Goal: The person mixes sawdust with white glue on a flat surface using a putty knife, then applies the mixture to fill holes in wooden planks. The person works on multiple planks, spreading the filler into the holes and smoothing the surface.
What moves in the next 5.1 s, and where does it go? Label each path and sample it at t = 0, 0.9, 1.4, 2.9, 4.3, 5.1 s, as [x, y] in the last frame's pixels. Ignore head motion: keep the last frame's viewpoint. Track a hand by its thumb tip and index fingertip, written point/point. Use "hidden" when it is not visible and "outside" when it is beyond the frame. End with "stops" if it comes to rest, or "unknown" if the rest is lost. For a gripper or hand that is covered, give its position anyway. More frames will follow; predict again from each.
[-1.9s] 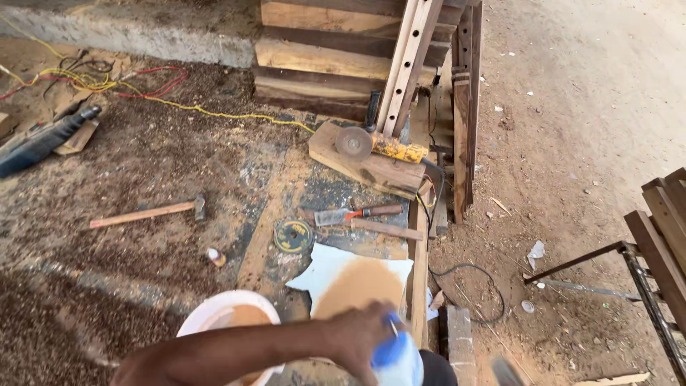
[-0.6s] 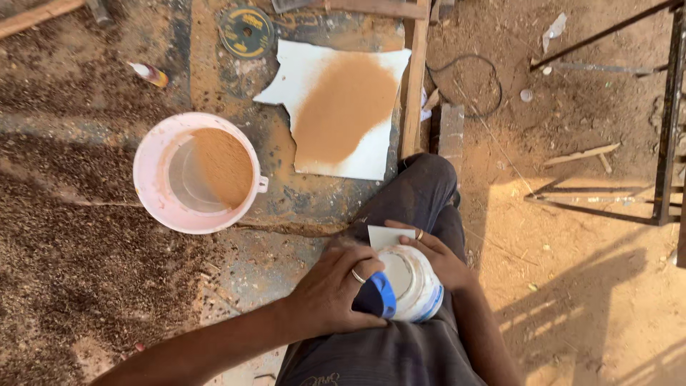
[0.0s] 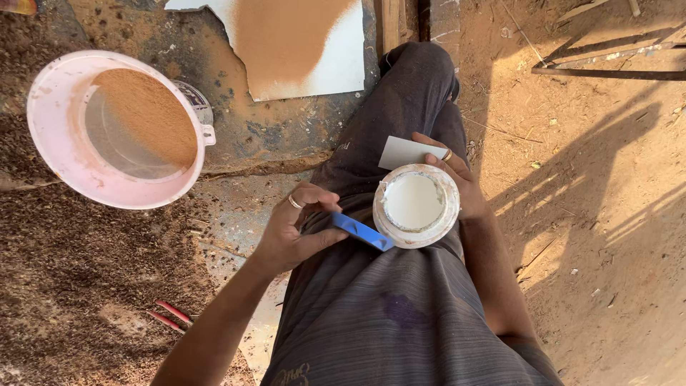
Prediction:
white Fevicol glue jar: [416, 206] [426, 185] [390, 152] outside outside outside
round blue lid: [361, 231] [285, 165] stops
flat rectangular putty scraper: [409, 154] [408, 139] [416, 59] [417, 22] [433, 24] [436, 32]
left hand: [343, 237]/[333, 208] [364, 199]/[361, 174] [337, 118]/[379, 104] outside outside outside
right hand: [434, 158]/[416, 140] [432, 147]/[414, 133] [457, 61]/[423, 35] [438, 20]/[437, 2] [442, 33]/[436, 11] [448, 39]/[441, 28]

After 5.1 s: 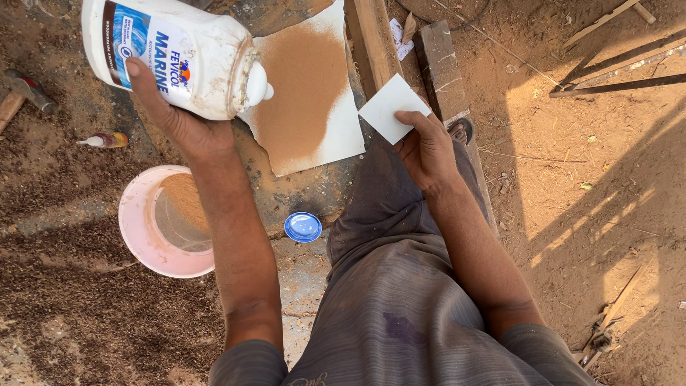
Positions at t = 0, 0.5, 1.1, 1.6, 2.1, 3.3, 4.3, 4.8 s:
white Fevicol glue jar: [169, 56] [159, 54] [154, 56] [161, 59] [193, 71] [153, 140] stops
flat rectangular putty scraper: [394, 108] [392, 110] [387, 110] [335, 88] [262, 95] [307, 113] [339, 78] [318, 124]
left hand: [137, 79]/[143, 35] [125, 77]/[134, 31] [120, 77]/[129, 27] [118, 75]/[130, 30] [146, 83]/[163, 50] [203, 139]/[209, 122] [284, 159]/[257, 153] [285, 156]/[261, 150]
right hand: [403, 113]/[400, 103] [402, 113]/[397, 104] [398, 114]/[394, 109] [345, 96]/[334, 78] [287, 111]/[267, 93] [323, 124]/[312, 114] [340, 81]/[348, 78] [330, 133]/[323, 121]

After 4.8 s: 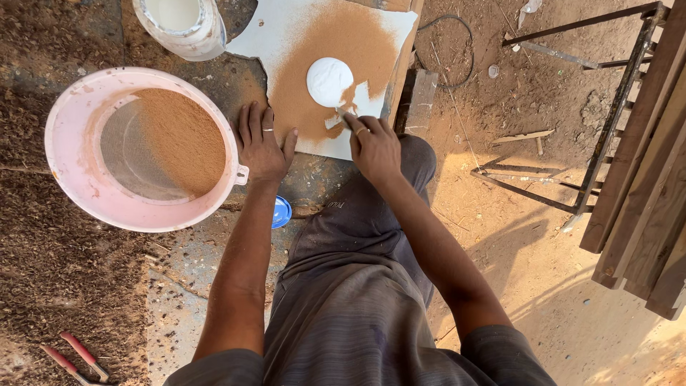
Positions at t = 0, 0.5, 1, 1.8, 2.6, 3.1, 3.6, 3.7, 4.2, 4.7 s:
flat rectangular putty scraper: [345, 116] [341, 138] [339, 136] [374, 61] [351, 80] [326, 90] [336, 124] [338, 95] [333, 72] [332, 106]
right hand: [354, 131]/[351, 115] [392, 78]/[391, 58] [341, 176]/[341, 139] [387, 72]/[387, 64] [358, 86]/[357, 86] [345, 97]/[330, 90] [355, 123]/[344, 119] [354, 99]/[343, 94] [346, 84]/[331, 75] [347, 106]/[335, 103]

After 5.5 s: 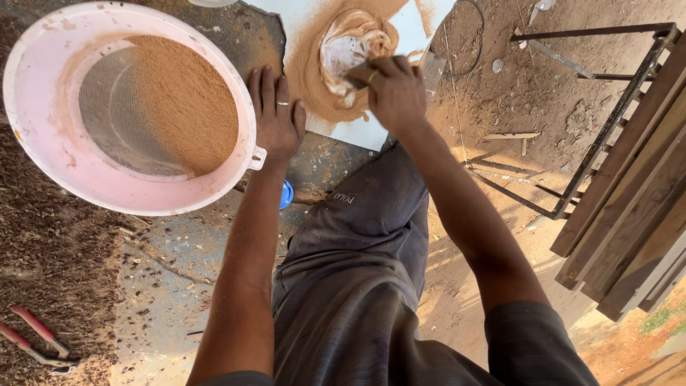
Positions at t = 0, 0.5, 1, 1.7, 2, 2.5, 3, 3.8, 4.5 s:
flat rectangular putty scraper: [360, 74] [368, 54] [347, 21] [367, 51] [339, 40] [361, 51] [397, 20] [379, 65] [381, 73]
right hand: [371, 75]/[354, 66] [381, 70]/[365, 56] [370, 44]/[357, 31] [377, 65]/[365, 53] [356, 51]/[341, 38] [376, 71]/[364, 57] [408, 34]/[406, 27] [381, 69]/[376, 71] [385, 94]/[380, 73]

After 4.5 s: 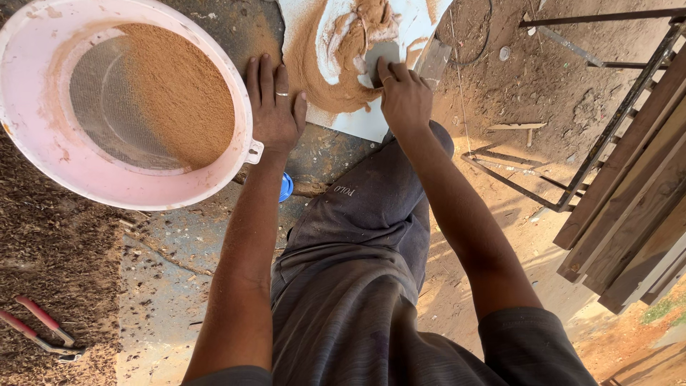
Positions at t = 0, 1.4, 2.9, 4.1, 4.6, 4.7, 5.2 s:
flat rectangular putty scraper: [382, 60] [307, 68] [352, 46] [355, 58] [364, 60] [398, 12] [361, 55]
left hand: [300, 91]/[279, 66] [290, 122]/[271, 93] [318, 119]/[287, 70] [317, 116]/[287, 68] stops
right hand: [385, 81]/[380, 60] [328, 74]/[330, 69] [367, 54]/[359, 38] [370, 52]/[362, 40] [378, 59]/[371, 51] [410, 25]/[408, 25] [374, 55]/[371, 51]

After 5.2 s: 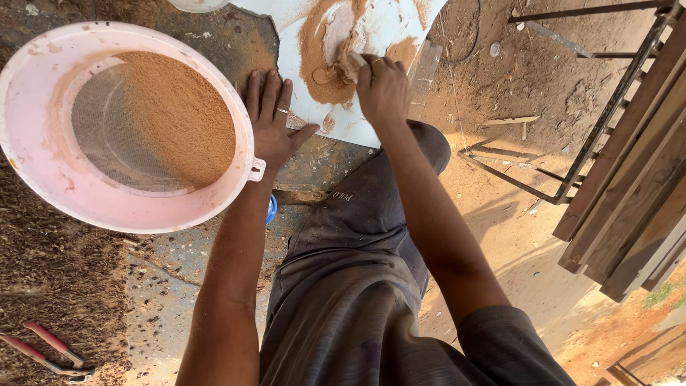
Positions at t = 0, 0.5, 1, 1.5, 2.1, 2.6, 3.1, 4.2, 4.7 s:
flat rectangular putty scraper: [355, 64] [388, 24] [369, 51] [334, 29] [351, 70] [357, 57] [344, 71] [382, 43] [373, 57]
right hand: [368, 64]/[365, 60] [394, 34]/[391, 27] [389, 56]/[379, 46] [356, 31]/[339, 24] [361, 78]/[350, 82] [371, 69]/[358, 50] [360, 74]/[350, 64] [403, 43]/[399, 43] [383, 58]/[388, 73]

